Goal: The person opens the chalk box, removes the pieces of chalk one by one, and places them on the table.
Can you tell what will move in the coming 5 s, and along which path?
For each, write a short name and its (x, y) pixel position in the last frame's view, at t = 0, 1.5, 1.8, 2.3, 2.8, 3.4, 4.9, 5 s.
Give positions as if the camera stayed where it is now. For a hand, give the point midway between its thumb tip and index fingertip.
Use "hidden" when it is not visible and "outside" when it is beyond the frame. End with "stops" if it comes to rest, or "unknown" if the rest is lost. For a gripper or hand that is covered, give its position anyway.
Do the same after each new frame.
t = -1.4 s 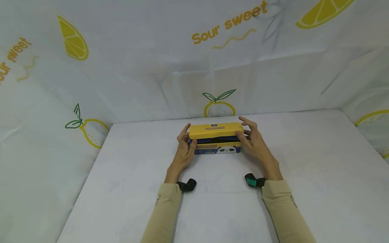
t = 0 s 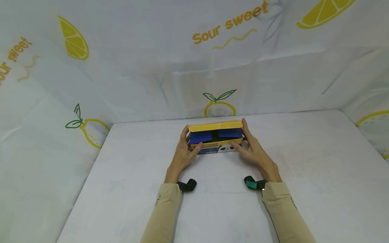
left hand: (200, 134) (201, 135) (201, 136) (202, 136) (201, 135) (213, 133) (181, 135) (181, 137)

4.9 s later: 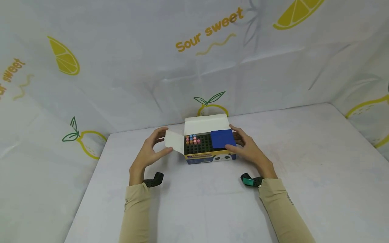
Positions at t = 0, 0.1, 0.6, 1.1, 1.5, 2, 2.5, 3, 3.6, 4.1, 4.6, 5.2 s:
left hand: (174, 139) (174, 141) (183, 148) (192, 143) (196, 142) stops
right hand: (233, 136) (233, 136) (233, 136) (233, 136) (233, 135) (236, 133) (217, 132) (234, 129) (244, 142) (240, 140) (236, 132) (232, 118)

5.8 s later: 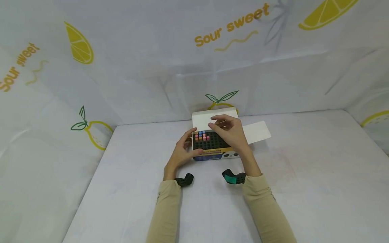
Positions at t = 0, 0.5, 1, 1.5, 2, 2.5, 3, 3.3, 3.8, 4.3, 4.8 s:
dark pink chalk stick: (208, 138) (209, 138) (209, 138) (208, 137) (209, 134) (215, 134) (240, 154) (250, 170) (255, 173) stops
right hand: (216, 124) (214, 137) (213, 140) (211, 139) (212, 132) (220, 130) (245, 150) (253, 163) (258, 167) stops

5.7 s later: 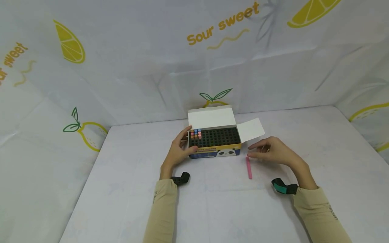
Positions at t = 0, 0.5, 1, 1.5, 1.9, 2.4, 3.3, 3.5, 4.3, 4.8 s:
light pink chalk stick: (200, 137) (200, 137) (200, 137) (200, 136) (200, 136) (200, 136) (198, 133) (200, 132) (202, 133) (208, 135)
right hand: (255, 156) (242, 162) (215, 140) (203, 136) (204, 137) (204, 138) (202, 132) (203, 129) (207, 127) (212, 131)

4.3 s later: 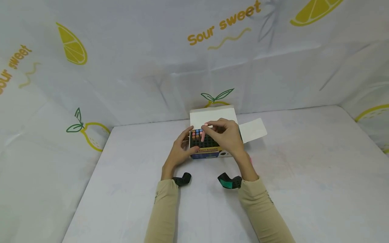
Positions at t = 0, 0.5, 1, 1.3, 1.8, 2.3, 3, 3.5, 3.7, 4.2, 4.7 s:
light pink chalk stick: (204, 134) (210, 135) (225, 141) (237, 147) (257, 163) (259, 167) stops
right hand: (208, 128) (213, 132) (229, 141) (240, 147) (259, 158) (261, 161) (260, 161) (260, 162) (260, 162) (263, 160) (279, 143)

